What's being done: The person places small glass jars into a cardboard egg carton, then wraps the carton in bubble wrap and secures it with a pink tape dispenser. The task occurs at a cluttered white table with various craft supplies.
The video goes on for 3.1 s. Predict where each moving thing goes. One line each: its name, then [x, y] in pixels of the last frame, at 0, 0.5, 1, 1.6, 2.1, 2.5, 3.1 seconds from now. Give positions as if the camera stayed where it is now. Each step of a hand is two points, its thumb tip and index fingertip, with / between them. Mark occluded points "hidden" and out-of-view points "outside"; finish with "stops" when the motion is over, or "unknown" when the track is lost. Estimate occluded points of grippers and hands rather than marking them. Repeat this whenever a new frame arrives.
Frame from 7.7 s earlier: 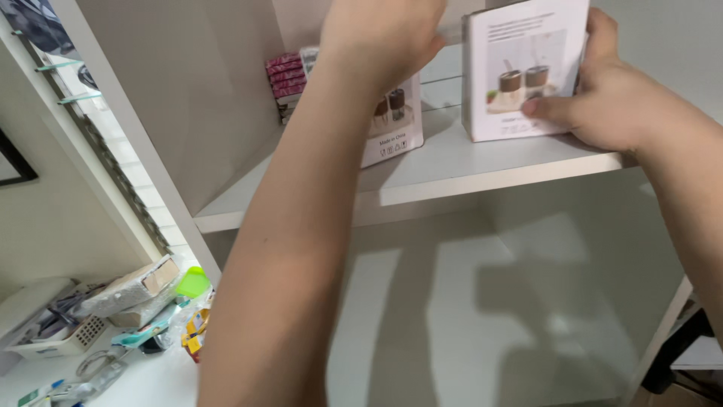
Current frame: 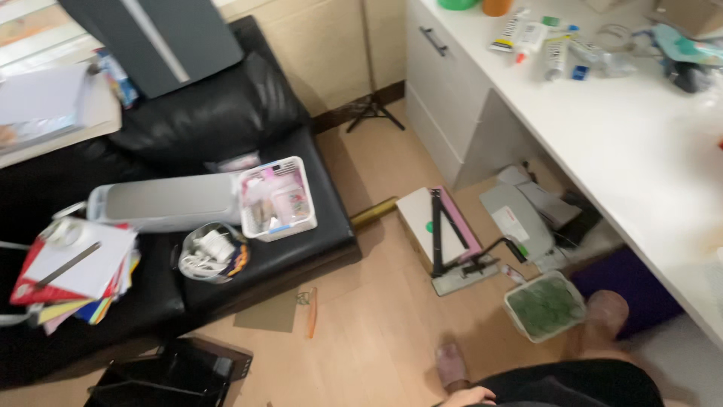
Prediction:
white basket of green glass jars: [544, 306] [544, 306] [544, 306] [544, 306] [544, 306] [466, 322] [445, 330]
left hand: [492, 397]/[495, 402] outside outside outside [464, 371]/[456, 370] [452, 347]/[440, 351] [461, 350]/[459, 347]

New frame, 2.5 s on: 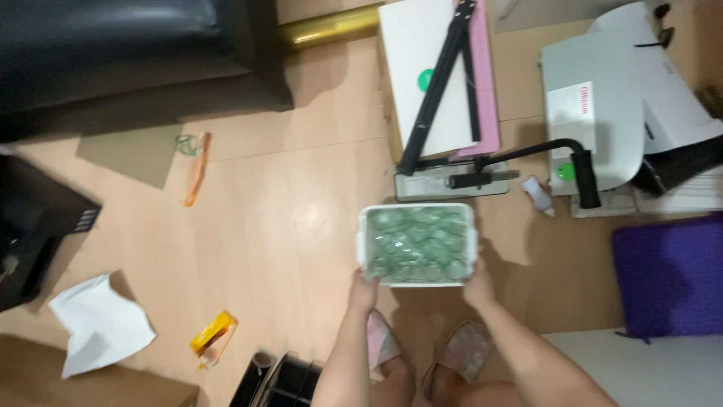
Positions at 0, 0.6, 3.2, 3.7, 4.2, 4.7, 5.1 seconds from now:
white basket of green glass jars: [418, 244] [383, 241] hidden hidden hidden hidden hidden
left hand: [380, 274]/[362, 270] [394, 278]/[394, 271] unknown
right hand: [463, 282]/[473, 257] [524, 212]/[546, 207] unknown

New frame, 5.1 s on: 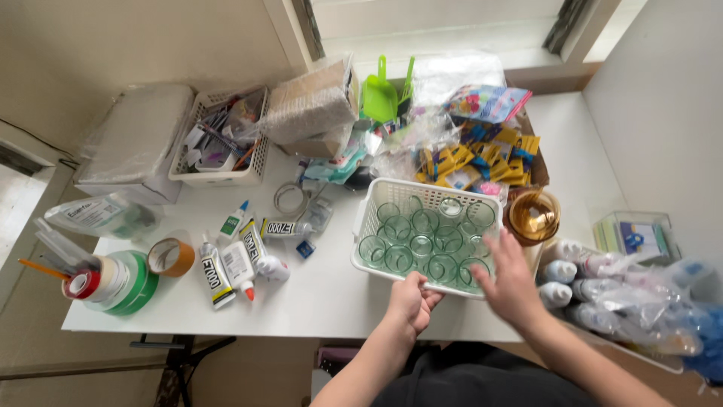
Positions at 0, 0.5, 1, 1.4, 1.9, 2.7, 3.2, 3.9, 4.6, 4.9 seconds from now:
white basket of green glass jars: [427, 239] [431, 220] [442, 219] [436, 235] [450, 218] [469, 187] stops
divided cardboard box with bubble wrap: [312, 104] [312, 104] [312, 104] [307, 104] [273, 84] [378, 371] [355, 343] [370, 316] [370, 284] [360, 276]
left hand: [426, 282]/[424, 283] [438, 255]/[443, 261] [370, 154]/[371, 144] [352, 97]/[325, 90] [260, 126]/[254, 111] outside/[312, 383] [254, 352]/[270, 343] [267, 319]/[280, 314] [296, 403]/[284, 381] outside
right hand: [473, 274]/[485, 242] [485, 274]/[467, 261] [479, 266]/[468, 261] [471, 271]/[470, 262] [476, 262]/[472, 256] [431, 339]/[400, 327] [414, 316]/[407, 303] [411, 348]/[381, 329] [393, 329]/[368, 288] [388, 320]/[389, 287]

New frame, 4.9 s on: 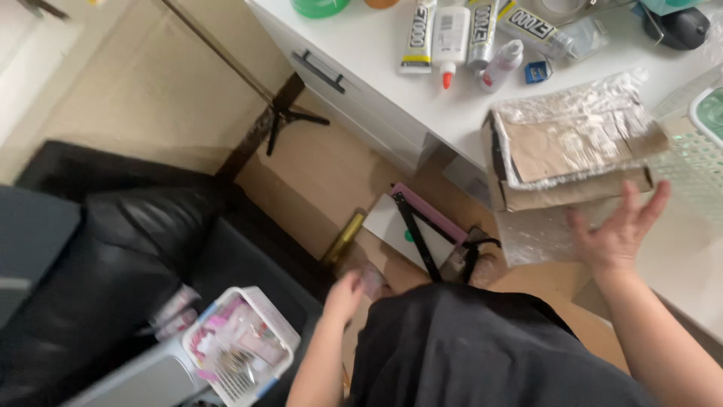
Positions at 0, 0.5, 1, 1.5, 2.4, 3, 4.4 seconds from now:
divided cardboard box with bubble wrap: [571, 153] [552, 157] [554, 159] [557, 161] [548, 163] [598, 152] [564, 161]
left hand: [364, 290]/[363, 279] [309, 334]/[307, 331] [325, 327]/[325, 319] [326, 315]/[326, 307] [483, 229]/[505, 183] [483, 150]/[505, 133] [508, 207]/[514, 165]
right hand: [573, 217]/[626, 187] [567, 215]/[627, 193] [570, 217]/[630, 194] [569, 213]/[634, 194] [565, 199]/[600, 167] [554, 206]/[584, 176] [616, 247]/[625, 239]

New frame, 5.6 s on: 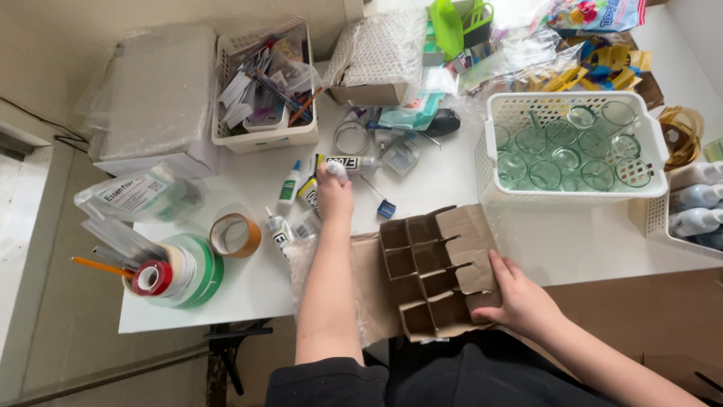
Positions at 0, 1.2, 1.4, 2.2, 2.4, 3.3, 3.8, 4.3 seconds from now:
small white bottle: [337, 173] [322, 176] stops
divided cardboard box with bubble wrap: [429, 275] [415, 271] [392, 251] [399, 235] [393, 232] [409, 219] [415, 222] [424, 211]
left hand: [349, 189]/[328, 170] [359, 265]/[370, 235] [331, 261]/[333, 232] [387, 243]/[375, 216] [385, 231]/[390, 200] [382, 152]/[387, 155] [375, 138]/[374, 117] [407, 178]/[401, 172]
right hand: [475, 323]/[495, 257] [458, 277]/[440, 243] [439, 252]/[410, 213] [438, 165]/[434, 149] [415, 284]/[408, 265] [463, 272]/[442, 261] [470, 267]/[445, 264] [468, 273]/[442, 260]

